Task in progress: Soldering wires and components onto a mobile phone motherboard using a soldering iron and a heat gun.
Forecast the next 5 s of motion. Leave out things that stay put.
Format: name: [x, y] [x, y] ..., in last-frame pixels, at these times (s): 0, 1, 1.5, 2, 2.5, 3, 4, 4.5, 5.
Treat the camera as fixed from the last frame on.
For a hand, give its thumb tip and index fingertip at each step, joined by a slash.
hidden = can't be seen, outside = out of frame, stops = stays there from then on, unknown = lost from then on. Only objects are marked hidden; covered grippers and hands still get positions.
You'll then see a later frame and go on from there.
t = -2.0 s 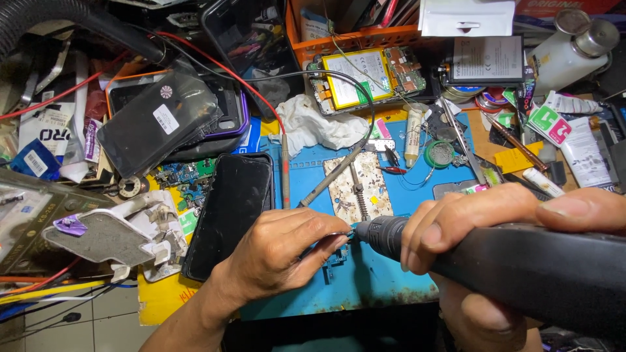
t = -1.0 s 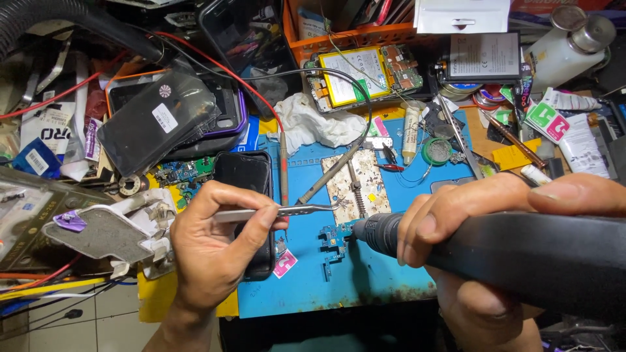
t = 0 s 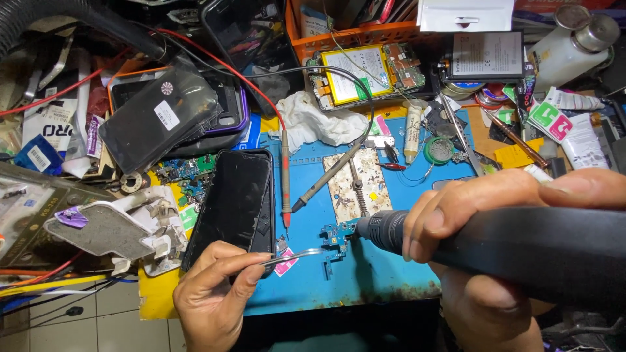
black hot air gun: [509, 249] [500, 279] [477, 267] [479, 252] [484, 249] [485, 255] [489, 258] [485, 258] [483, 252]
curved metal tweezers: [274, 261] [263, 241] [306, 234] [313, 236] stops
left hand: [261, 265]/[263, 253] [267, 252]/[268, 237] [310, 239]/[309, 227] [313, 241]/[313, 229] stops
right hand: [495, 299]/[454, 219] [472, 241]/[397, 245] [359, 285]/[451, 209] [356, 271]/[412, 205] [434, 230]/[384, 252] [374, 281]/[430, 207] [456, 193]/[388, 251] stops

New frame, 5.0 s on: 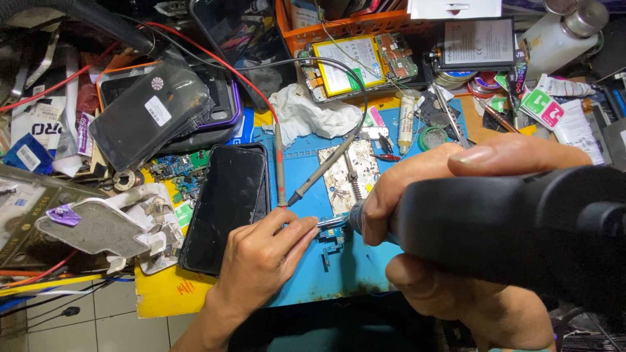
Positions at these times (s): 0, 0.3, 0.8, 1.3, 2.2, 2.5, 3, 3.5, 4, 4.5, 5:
black hot air gun: [487, 227] [488, 225] [490, 230] [488, 226] [488, 223] [490, 224] [491, 226] [491, 227] [488, 225] [488, 226] [503, 212]
right hand: [459, 170]/[393, 231] [458, 171]/[393, 232] [459, 173]/[393, 233] [461, 168]/[391, 231] [450, 184]/[393, 229] [444, 192]/[390, 225] [436, 200]/[385, 216] [430, 214]/[383, 213] [418, 223]/[380, 206] [408, 239]/[381, 207] [470, 270]/[451, 183]

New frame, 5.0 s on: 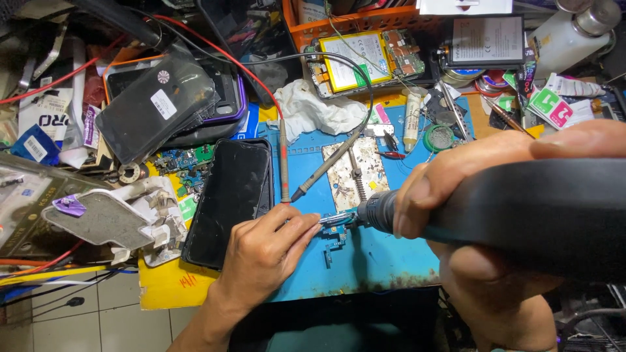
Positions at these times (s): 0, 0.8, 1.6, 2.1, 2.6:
black hot air gun: [509, 209] outside outside outside outside
curved metal tweezers: [322, 221] [431, 201] [435, 190] [429, 187] [337, 198]
left hand: [319, 228]/[318, 218] [425, 203]/[412, 202] [430, 188]/[421, 183] [431, 189]/[424, 179] [333, 209]/[336, 193]
right hand: [474, 266]/[455, 180] outside outside outside outside

